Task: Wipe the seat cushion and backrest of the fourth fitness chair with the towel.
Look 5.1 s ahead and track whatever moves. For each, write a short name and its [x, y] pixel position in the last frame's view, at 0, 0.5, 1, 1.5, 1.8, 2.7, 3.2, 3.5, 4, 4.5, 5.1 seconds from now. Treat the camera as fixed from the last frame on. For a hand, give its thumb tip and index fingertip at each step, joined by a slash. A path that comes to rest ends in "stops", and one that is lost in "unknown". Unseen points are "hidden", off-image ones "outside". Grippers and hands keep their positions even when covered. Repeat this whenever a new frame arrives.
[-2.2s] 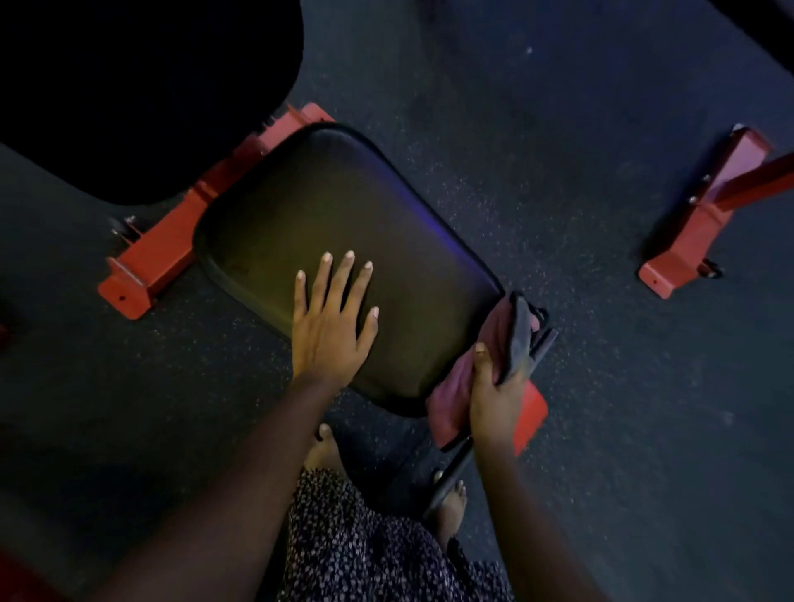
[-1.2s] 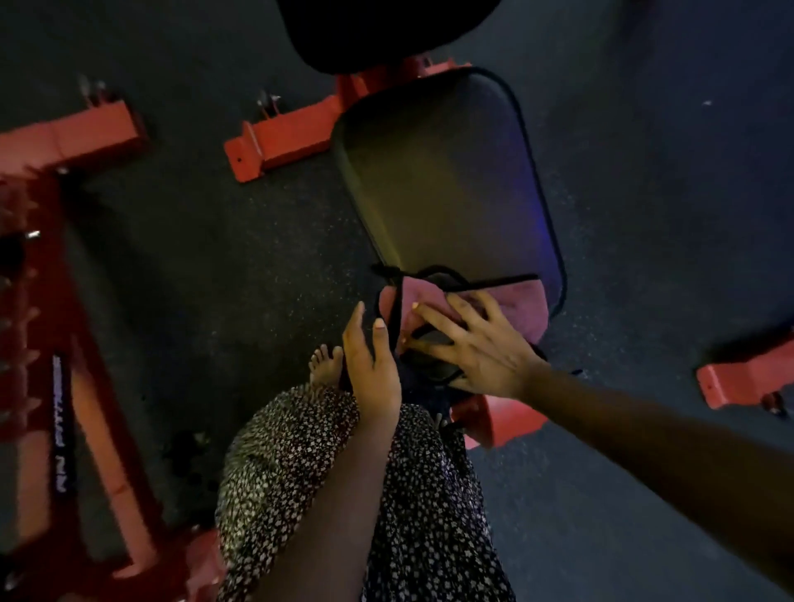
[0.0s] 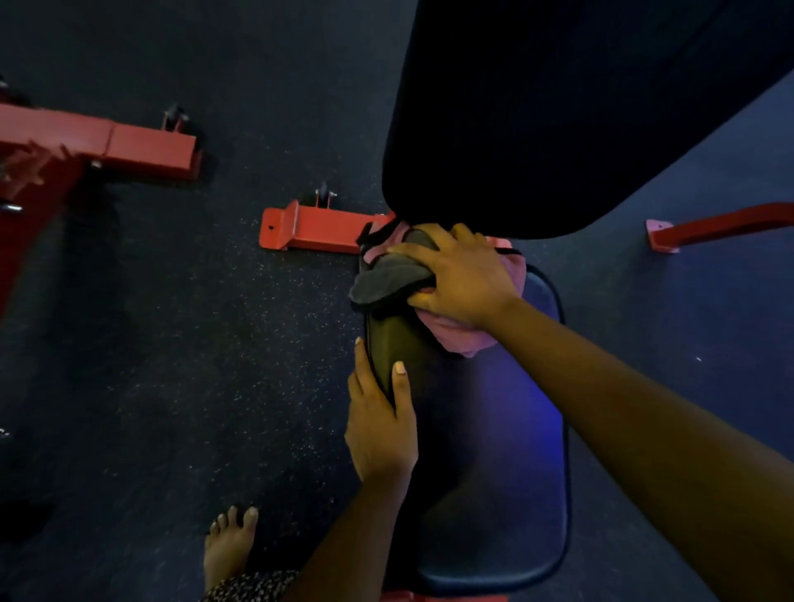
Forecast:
pink and grey towel: [428, 281] [514, 316] [508, 561] [674, 394] outside outside outside hidden outside outside [696, 87]
left hand: [399, 361]/[360, 336] [399, 360]/[358, 335] [349, 433]/[320, 382] outside outside outside outside outside unknown
right hand: [407, 293]/[395, 242] [492, 342]/[498, 292] outside/[478, 507] [665, 357]/[716, 232] outside outside unknown

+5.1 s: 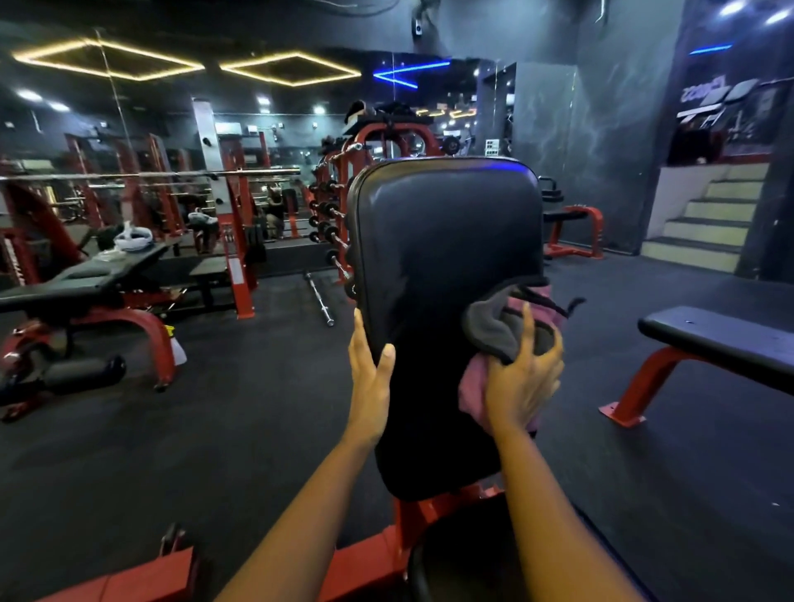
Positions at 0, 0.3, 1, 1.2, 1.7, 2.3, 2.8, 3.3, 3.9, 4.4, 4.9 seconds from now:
pink and grey towel: [509, 348] [530, 366] [449, 451] [496, 446] [508, 445] [398, 137] [495, 171] [547, 251] [541, 417] [528, 446] [426, 494]
left hand: [400, 344]/[362, 309] [410, 348]/[361, 311] [410, 414]/[366, 376] [417, 419]/[365, 380] [388, 375]/[344, 339] [368, 232]/[343, 208] [375, 233]/[344, 201] [385, 237]/[344, 204] [405, 382]/[360, 336] stops
right hand: [502, 350]/[532, 313] [521, 366]/[557, 340] [440, 470]/[474, 429] [489, 447]/[527, 425] [521, 420]/[543, 404] [373, 149]/[367, 88] [469, 144]/[472, 136] [540, 229]/[555, 225] [545, 394]/[552, 395] [539, 417]/[542, 415] [432, 484]/[469, 470]

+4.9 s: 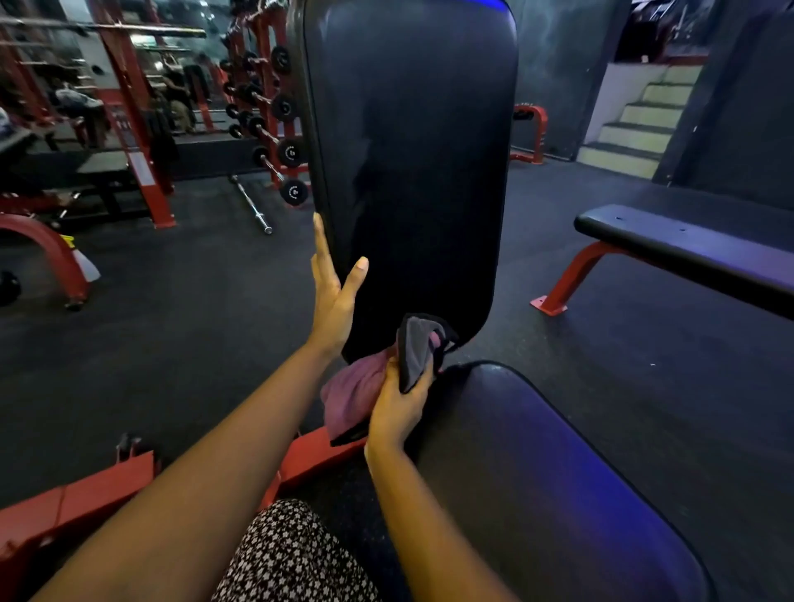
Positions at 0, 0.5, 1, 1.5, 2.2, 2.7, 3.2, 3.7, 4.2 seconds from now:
pink and grey towel: [391, 370] [365, 118] [358, 250] [381, 368] [490, 384] [525, 421] [519, 422] [526, 459] hidden
left hand: [367, 257]/[319, 217] [259, 181]/[269, 165] [263, 170]/[274, 165] [358, 242]/[334, 217] [373, 364]/[357, 329] [479, 436]/[466, 397] [478, 441]/[465, 405] [467, 471]/[467, 440] unknown
right hand: [397, 360]/[431, 346] [335, 140]/[334, 64] [347, 305]/[322, 262] [390, 434]/[352, 401] [473, 415]/[443, 393] [489, 455]/[487, 404] [491, 454]/[493, 406] [500, 474]/[489, 432] unknown

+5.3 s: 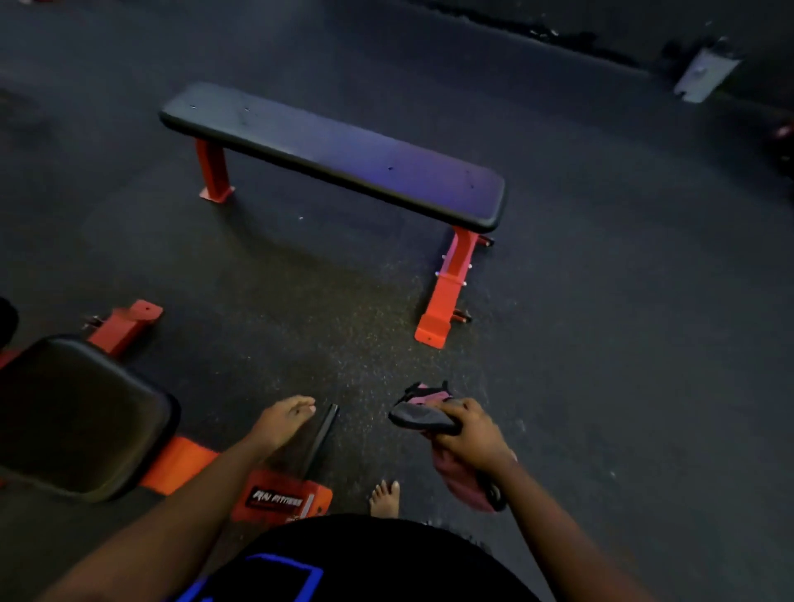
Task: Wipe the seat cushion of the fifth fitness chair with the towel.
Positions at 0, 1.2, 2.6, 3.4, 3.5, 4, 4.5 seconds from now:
pink and grey towel: [444, 434] [267, 134] [202, 88] [205, 114] [203, 108] [243, 97] [267, 104]
left hand: [313, 406]/[314, 400] [195, 177]/[193, 180] [166, 84]/[177, 97] [175, 87]/[175, 93] [176, 88]/[174, 91] [214, 94]/[218, 91] [225, 106]/[232, 103]
right hand: [431, 426]/[434, 400] [247, 128]/[243, 125] [200, 93]/[193, 78] [196, 130]/[195, 109] [197, 118]/[197, 101] [238, 100]/[246, 86] [262, 105]/[275, 92]

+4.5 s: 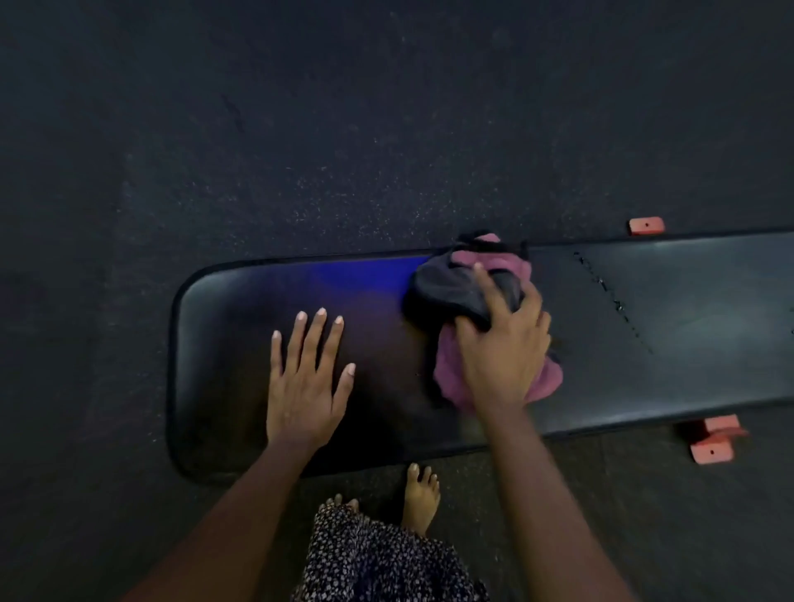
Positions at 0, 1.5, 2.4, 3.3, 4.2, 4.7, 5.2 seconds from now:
pink and grey towel: [481, 317] [603, 269] [679, 387] [748, 289] outside outside outside
left hand: [345, 359]/[331, 319] [537, 355]/[527, 308] [615, 359]/[597, 309] [701, 354]/[680, 316] [770, 358]/[738, 317] outside outside
right hand: [457, 318]/[481, 267] [587, 274]/[592, 225] [665, 414]/[669, 359] [724, 294]/[728, 252] outside outside outside

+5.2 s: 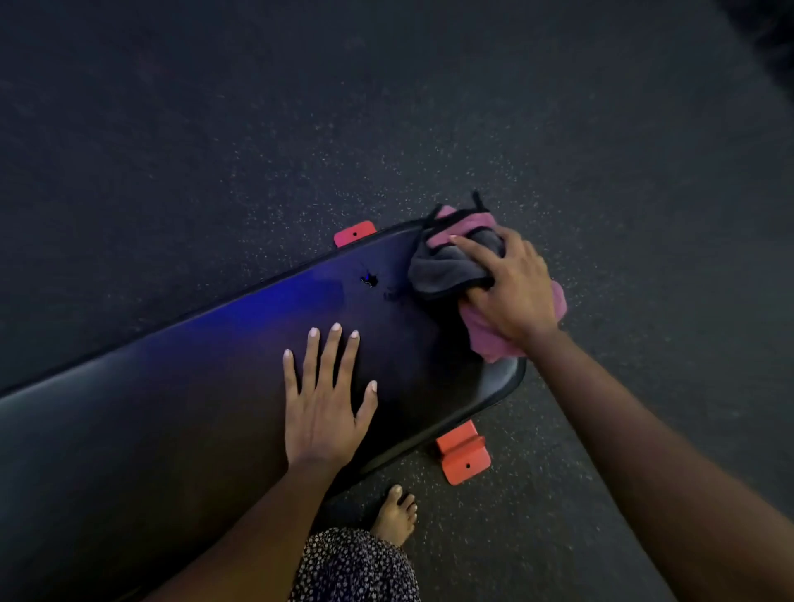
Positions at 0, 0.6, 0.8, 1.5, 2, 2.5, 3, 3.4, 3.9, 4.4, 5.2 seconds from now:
pink and grey towel: [474, 273] [432, 234] [443, 227] [523, 342] [484, 419] [300, 522] [156, 595] outside outside outside outside
left hand: [369, 380]/[347, 334] [365, 383]/[345, 335] [364, 381]/[345, 333] [365, 383]/[344, 336] [367, 387]/[351, 336] [161, 512]/[182, 447] [142, 523]/[172, 455] outside outside outside outside
right hand: [469, 278]/[458, 232] [422, 232]/[420, 199] [424, 215]/[432, 197] [514, 327]/[529, 313] [487, 403]/[519, 412] [287, 508]/[355, 511] [136, 584]/[224, 584] outside outside outside outside

